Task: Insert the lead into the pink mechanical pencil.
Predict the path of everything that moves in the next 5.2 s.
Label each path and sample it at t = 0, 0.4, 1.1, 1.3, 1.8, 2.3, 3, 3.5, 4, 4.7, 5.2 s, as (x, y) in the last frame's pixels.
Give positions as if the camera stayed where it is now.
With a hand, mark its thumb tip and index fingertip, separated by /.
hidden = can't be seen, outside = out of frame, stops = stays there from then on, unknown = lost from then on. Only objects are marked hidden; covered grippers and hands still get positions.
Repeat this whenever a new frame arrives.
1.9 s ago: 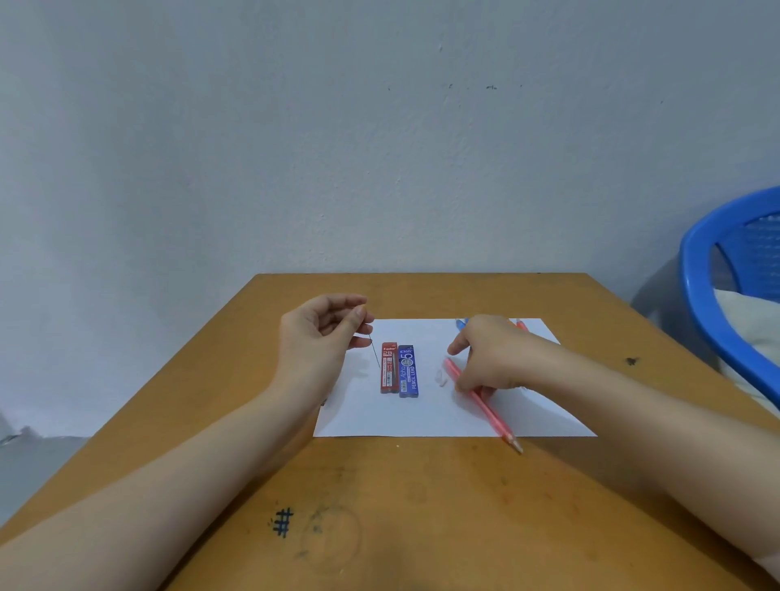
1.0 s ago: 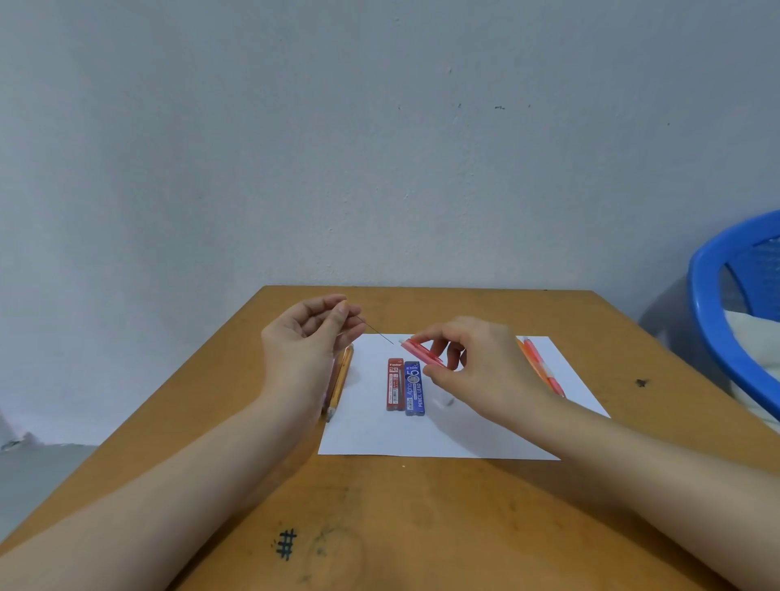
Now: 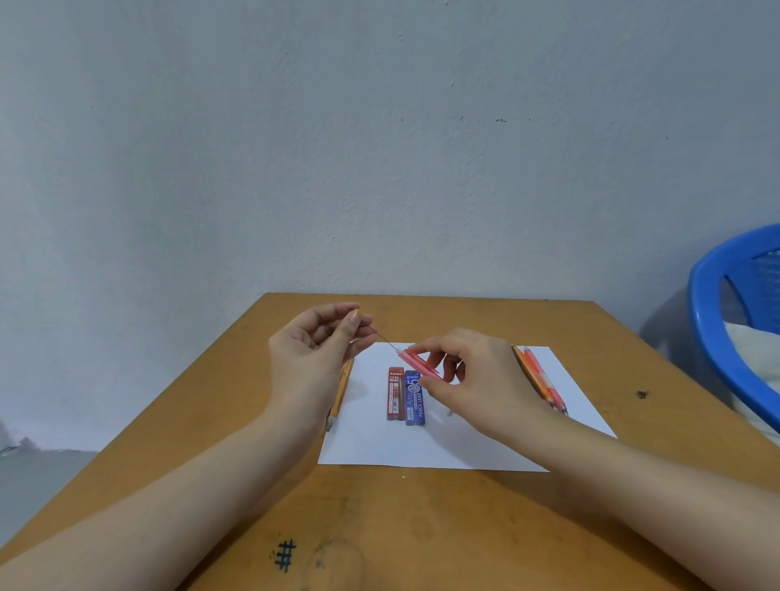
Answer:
pink mechanical pencil: (438, 375) (437, 376) (434, 373) (429, 370) (421, 367) (360, 354) (371, 364) (375, 376) (373, 377) (370, 380) (368, 374)
small white pencil eraser: (450, 413) (450, 413) (450, 413) (450, 413) (450, 413) (450, 413) (451, 415) (429, 363) (424, 359) (420, 366) (422, 358)
left hand: (356, 314)/(359, 307) (357, 318)/(359, 308) (390, 343)/(399, 326) (395, 343)/(398, 322) (396, 340)/(397, 328) (361, 315)/(370, 297) (398, 340)/(408, 329) (408, 364)/(413, 356) (410, 365)/(415, 355) (415, 369)/(407, 367) (409, 365)/(406, 353)
right hand: (418, 370)/(404, 341) (419, 370)/(405, 342) (415, 367)/(401, 336) (415, 367)/(401, 333) (405, 364)/(401, 333) (437, 377)/(423, 361) (448, 405)/(452, 410) (434, 357)/(435, 366) (429, 355)/(431, 363) (425, 356)/(426, 366) (443, 383)/(434, 374)

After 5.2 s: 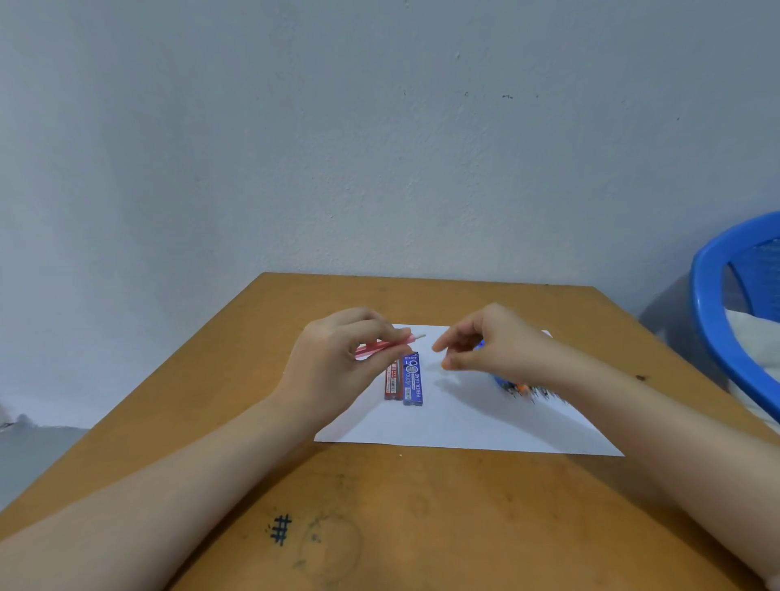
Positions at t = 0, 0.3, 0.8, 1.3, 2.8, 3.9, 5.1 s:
pink mechanical pencil: (366, 352) (366, 351) (368, 352) (366, 353) (424, 322) (494, 329) (488, 338)
clear pencil cap: hidden (439, 384) (428, 333) (423, 335) (478, 274) (514, 265) (510, 273)
left hand: (408, 343)/(405, 332) (408, 347)/(403, 335) (405, 349)/(403, 336) (404, 349)/(401, 339) (403, 354)/(414, 326) (438, 351)/(500, 425) (449, 357)/(500, 431)
right hand: (441, 363)/(432, 355) (439, 379)/(434, 372) (432, 338)/(429, 329) (430, 339)/(425, 328) (467, 278)/(458, 273) (507, 254)/(503, 284) (502, 264)/(502, 302)

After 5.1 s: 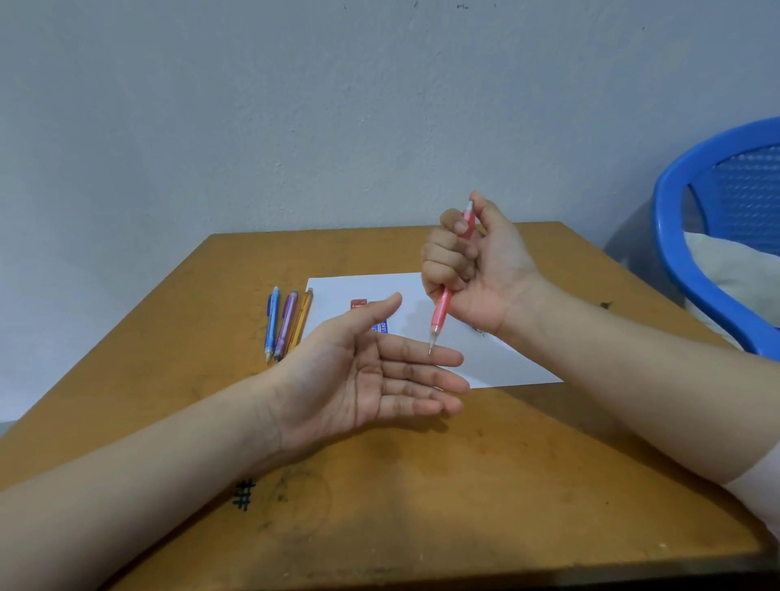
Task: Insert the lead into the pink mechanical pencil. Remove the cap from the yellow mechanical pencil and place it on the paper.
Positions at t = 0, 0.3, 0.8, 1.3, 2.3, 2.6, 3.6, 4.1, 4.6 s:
pink mechanical pencil: (451, 277) (425, 275) (410, 248) (450, 292) (436, 309) (435, 310) stops
clear pencil cap: (470, 203) (445, 206) (418, 194) (422, 263) hidden hidden hidden hidden hidden
yellow mechanical pencil: (300, 322) (300, 322) (300, 322) (300, 322) (300, 322) (302, 313) (307, 287) (313, 261) (335, 275)
translucent yellow pencil cap: (310, 291) (310, 291) (310, 291) (310, 291) (310, 291) (314, 284) (328, 259) (355, 232) (393, 263)
left hand: (407, 297)/(466, 369) (413, 316)/(439, 363) (380, 292)/(406, 326) (372, 316)/(371, 281) (371, 319)/(374, 288) (323, 293)/(330, 280) (322, 279)/(315, 253) (324, 269)/(325, 244) (342, 283)/(352, 266)
right hand: (462, 195)/(463, 235) (439, 198)/(413, 217) (395, 244)/(383, 248) (428, 291)/(435, 261) (416, 270)/(405, 270) (373, 317)/(356, 291) (358, 341)/(352, 303) (383, 289)/(374, 261) (398, 264)/(389, 252)

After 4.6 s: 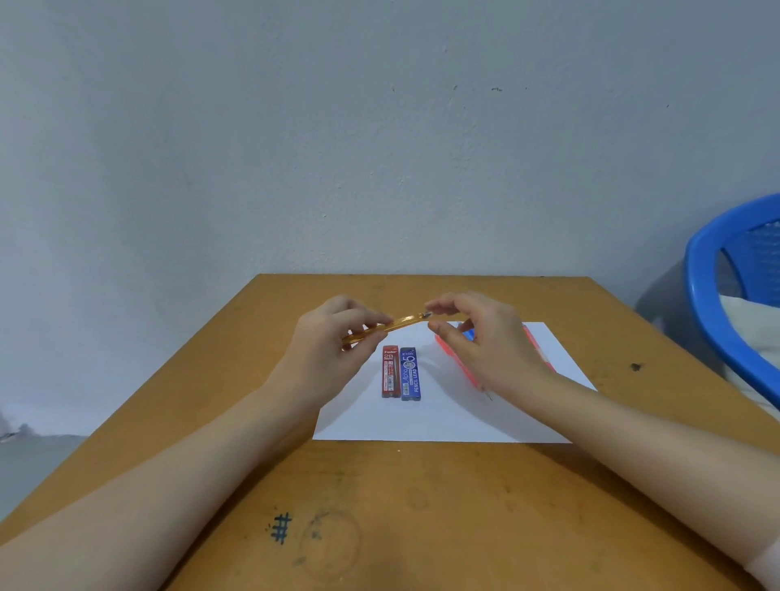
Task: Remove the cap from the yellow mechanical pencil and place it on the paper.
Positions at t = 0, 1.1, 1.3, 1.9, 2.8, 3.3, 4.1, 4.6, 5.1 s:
yellow mechanical pencil: (380, 329) (366, 324) (364, 324) (364, 326) (380, 337) (372, 332) (372, 332) (383, 328) (412, 333)
translucent yellow pencil cap: (428, 316) (434, 329) (429, 365) (427, 378) stops
small gray pencil eraser: hidden (414, 308) (413, 307) (412, 308) (431, 324) (440, 330) (434, 379) stops
left hand: (379, 330)/(389, 316) (370, 327)/(380, 312) (370, 325)/(380, 310) (370, 327)/(380, 311) (383, 340)/(395, 327) (377, 334)/(387, 320) (378, 333)/(388, 318) (386, 329)/(398, 313) (412, 346)/(418, 316)
right hand: (432, 316)/(423, 304) (440, 326)/(431, 325) (435, 353)/(419, 356) (429, 369)/(418, 373) (433, 325)/(428, 321) (444, 327)/(439, 328) (431, 373)/(420, 370) (437, 310)/(436, 282) (437, 300)/(436, 273)

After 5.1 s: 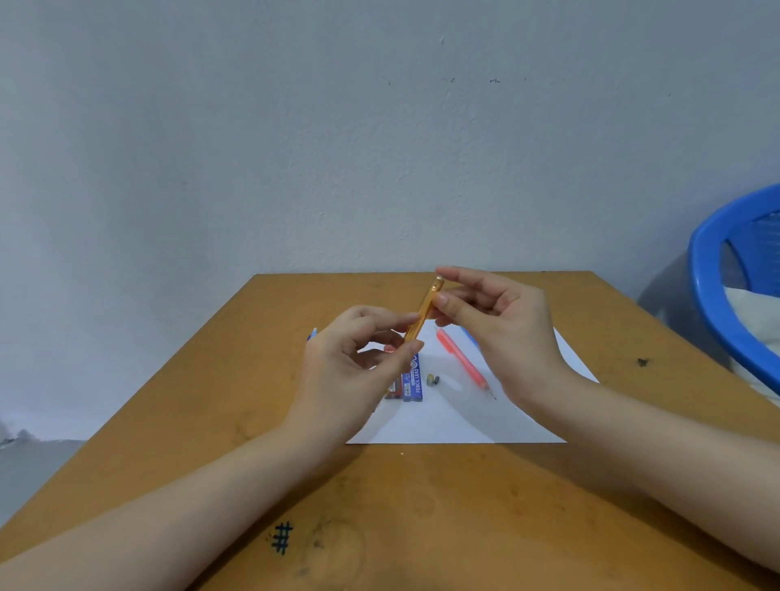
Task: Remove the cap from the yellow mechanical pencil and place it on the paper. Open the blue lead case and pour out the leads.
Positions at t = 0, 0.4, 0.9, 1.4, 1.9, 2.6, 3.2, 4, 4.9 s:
yellow mechanical pencil: (413, 333) (432, 351) (462, 394) (462, 403) stops
blue lead case: (412, 374) (412, 374) (412, 374) (412, 374) (412, 374) (410, 374) (403, 360) (390, 329) (397, 331)
left hand: (413, 346)/(419, 315) (416, 345)/(426, 323) (381, 362)/(370, 332) (382, 362)/(369, 334) (382, 363)/(371, 334) (381, 363)/(369, 334) (381, 363)/(370, 333) (399, 332)/(403, 315) (389, 342)/(396, 318)
right hand: (438, 298)/(437, 271) (437, 302)/(438, 280) (437, 346)/(434, 330) (433, 355)/(439, 336) (430, 321)/(420, 322) (393, 394)/(391, 344) (391, 391)/(379, 318) (410, 314)/(407, 292) (432, 348)/(422, 323)

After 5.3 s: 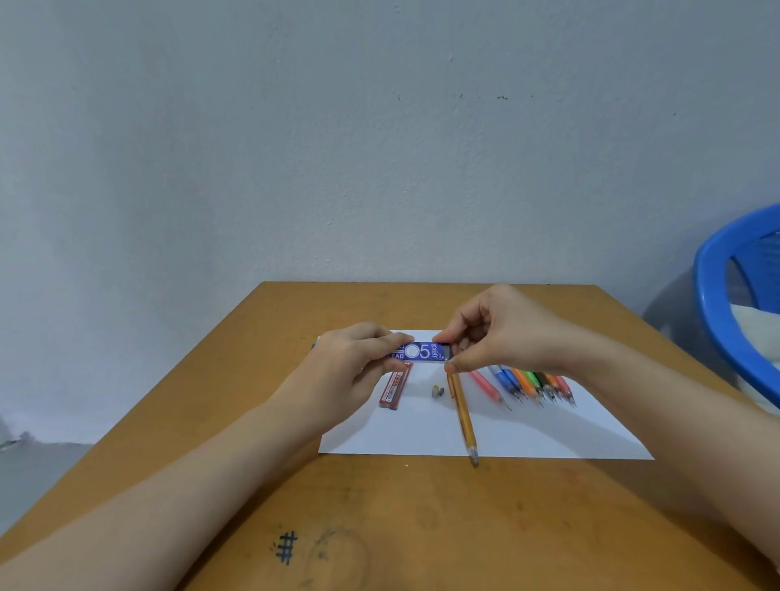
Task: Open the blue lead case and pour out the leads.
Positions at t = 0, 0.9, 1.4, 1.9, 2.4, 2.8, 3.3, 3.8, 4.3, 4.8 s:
blue lead case: (411, 352) (429, 310) (445, 315) (435, 318) (428, 328) (429, 324) (438, 317) (442, 310) stops
left hand: (404, 360)/(407, 339) (407, 334)/(411, 320) (356, 305)/(404, 323) (352, 301)/(410, 324) (353, 302)/(411, 326) (351, 301)/(410, 324) (353, 302)/(411, 323) (376, 319)/(410, 327) (407, 350)/(408, 350) (392, 335)/(393, 336)
right hand: (447, 371)/(437, 353) (429, 309)/(434, 294) (442, 315)/(416, 287) (453, 307)/(422, 275) (449, 308)/(420, 298) (452, 307)/(419, 291) (456, 312)/(420, 297) (460, 311)/(423, 296) (458, 315)/(421, 300) (450, 315)/(422, 293)

